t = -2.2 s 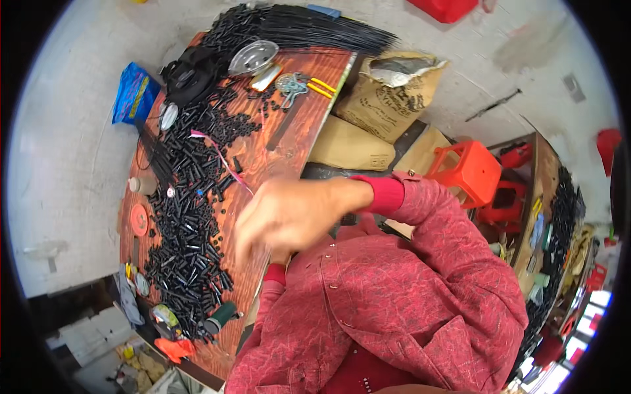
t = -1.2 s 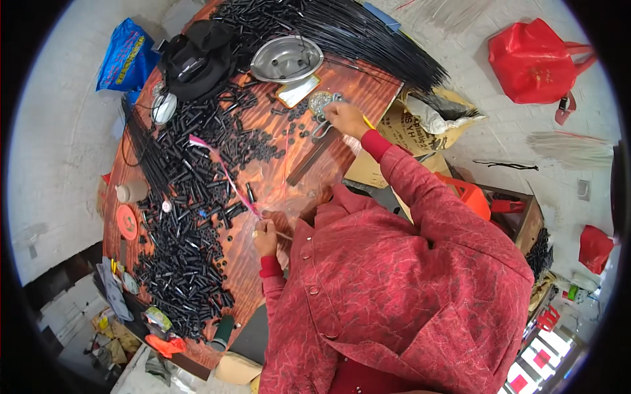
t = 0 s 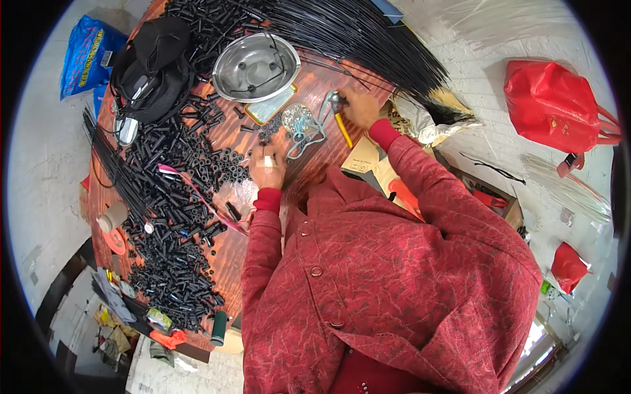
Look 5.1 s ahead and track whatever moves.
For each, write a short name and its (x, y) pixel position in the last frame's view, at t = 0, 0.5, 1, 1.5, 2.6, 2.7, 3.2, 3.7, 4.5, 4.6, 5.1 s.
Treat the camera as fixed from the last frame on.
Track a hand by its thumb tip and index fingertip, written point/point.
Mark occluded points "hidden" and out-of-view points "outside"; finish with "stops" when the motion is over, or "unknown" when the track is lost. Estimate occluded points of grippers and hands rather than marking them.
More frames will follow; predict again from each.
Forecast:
yellow-handled pliers: (338, 114) (355, 90) (349, 99) stops
light blue cord: (306, 135) (308, 129) (319, 122) (324, 123) (338, 77) stops
small round tin of metal bits: (296, 118) (296, 118) (296, 118) (296, 118) (296, 118) (296, 118) (296, 118) (296, 118) (275, 130) (284, 127) (314, 114)
left hand: (277, 152)/(274, 152) (295, 148)/(289, 147) (286, 152)/(282, 144) (307, 150)/(308, 143) (291, 151)/(291, 145) (290, 148)/(292, 144) (304, 150)/(304, 142) (283, 165)/(276, 162) (278, 148)/(260, 124) (276, 148)/(260, 126) (256, 167)/(248, 152)
right hand: (343, 104)/(343, 96) (328, 111)/(321, 105) (354, 74)/(353, 70) (325, 118)/(322, 110) (364, 69)/(366, 69) (363, 73)/(366, 71) (316, 138)/(312, 128) (280, 160)/(274, 155) (285, 143)/(276, 111) (291, 139)/(283, 109) (306, 89)/(309, 70)

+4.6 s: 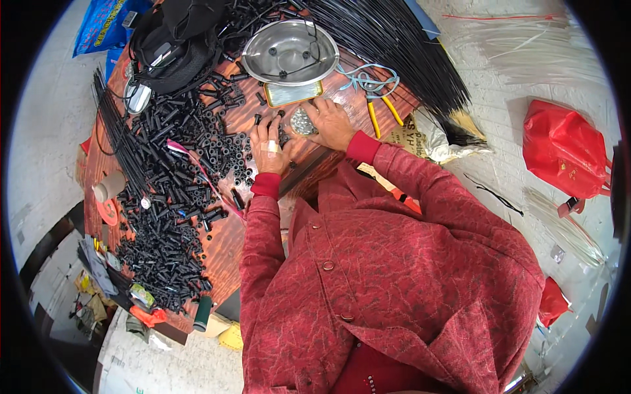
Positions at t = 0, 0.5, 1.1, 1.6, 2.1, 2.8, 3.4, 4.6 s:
steel bowl: (290, 53) (290, 53) (282, 74) (264, 163) (266, 157) (298, 139) (242, 215) (245, 213)
small round tin of metal bits: (304, 121) (338, 115) stops
thin black tube with round cap: (314, 43) (314, 43) (305, 55) (253, 140) (220, 251) stops
thin black tube with round cap: (298, 70) (298, 70) (294, 86) (266, 165) (208, 268) (215, 269) (220, 272) (220, 272)
left hand: (290, 142)/(278, 117) (267, 157)/(262, 141) (257, 122)/(243, 115) (251, 165)/(252, 155) (207, 262)/(206, 252) (208, 261)/(201, 265) (236, 239)/(236, 232) (242, 241)/(242, 235)
right hand: (308, 134)/(305, 103) (332, 87)/(338, 69) (326, 79)/(329, 74) (309, 136)/(309, 122) (314, 130)/(315, 122) (350, 132)/(351, 123) (282, 176)/(283, 160) (314, 91)/(300, 62)

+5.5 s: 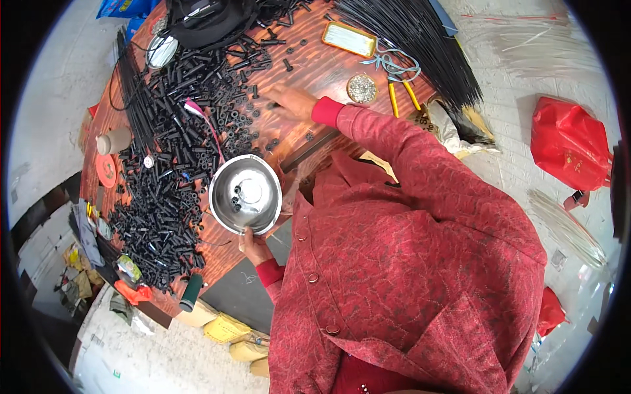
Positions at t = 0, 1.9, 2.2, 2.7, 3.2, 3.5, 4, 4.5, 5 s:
steel bowl: (246, 195) (233, 150) (241, 148) (288, 93) (299, 61) (297, 70) (310, 67) (317, 75) (309, 78)
left hand: (247, 228)/(244, 221) (241, 186)/(244, 184) (249, 188)/(250, 183) (278, 151)/(282, 143) (274, 135)/(273, 126) (270, 128)/(270, 121) (261, 130)/(259, 122) (266, 105)/(260, 97) (260, 110)/(256, 109)
right hand: (279, 108)/(266, 92) (281, 101)/(277, 87) (267, 107)/(264, 95) (313, 88)/(306, 70) (328, 67)/(316, 38) (327, 69)/(322, 42) (340, 66)/(340, 50) (346, 78)/(345, 70) (337, 78)/(344, 76)

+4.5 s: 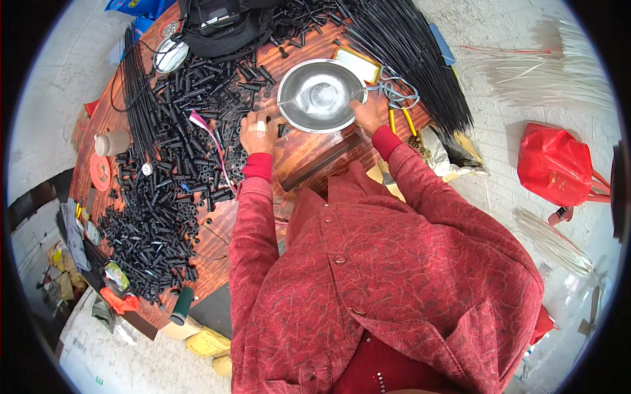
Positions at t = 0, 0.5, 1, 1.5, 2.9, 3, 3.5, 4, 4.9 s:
left hand: (271, 121)/(267, 113) (266, 126)/(261, 125) (275, 157)/(275, 152) (262, 165)/(262, 158) (273, 144)/(271, 135) (275, 147)/(271, 141) (285, 162)/(279, 159) (273, 181)/(271, 181) (271, 190)/(266, 185)
right hand: (350, 102)/(349, 93) (342, 101)/(348, 100) (263, 94)/(265, 93) (251, 119)/(249, 115) (287, 142)/(287, 134) (286, 144)/(286, 137) (292, 129)/(294, 138) (273, 139)/(268, 132) (289, 128)/(285, 117)

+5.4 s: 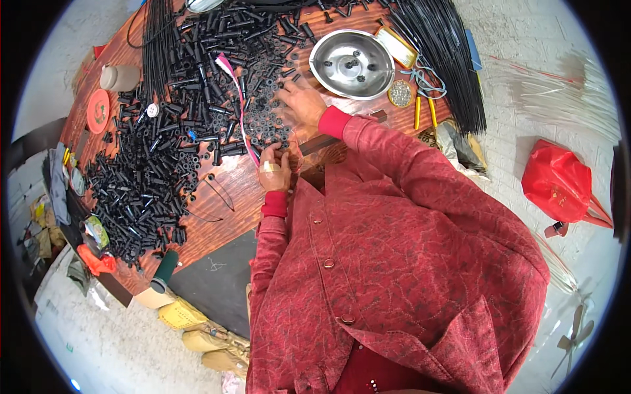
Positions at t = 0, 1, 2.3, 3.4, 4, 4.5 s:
pink ribbon string: (243, 110) (243, 110) (243, 110) (238, 117) (220, 136) (158, 209)
left hand: (285, 154)/(278, 145) (284, 150)/(272, 140) (283, 149)/(272, 140) (261, 165)/(245, 163) (241, 179)/(240, 178) (147, 240)/(147, 238)
right hand: (279, 109)/(276, 95) (285, 132)/(276, 120) (287, 137)/(277, 126) (284, 144)/(278, 136) (337, 77)/(341, 67) (275, 143)/(270, 134)

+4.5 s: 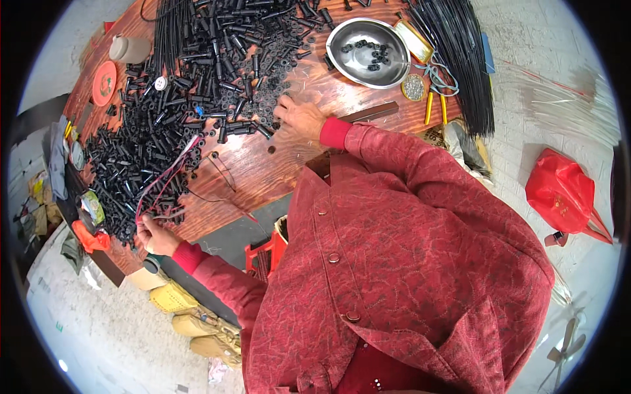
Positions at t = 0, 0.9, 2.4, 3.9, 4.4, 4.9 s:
pink ribbon string: (158, 183) (162, 167) stops
left hand: (144, 214)/(144, 213) (279, 151)/(273, 147) (294, 142)/(292, 140) (289, 141)/(289, 134) stops
right hand: (285, 124)/(281, 114) (334, 74)/(335, 65) (290, 98)/(290, 83) (314, 72)/(315, 63) (318, 68)/(316, 57) (290, 87)/(285, 80)

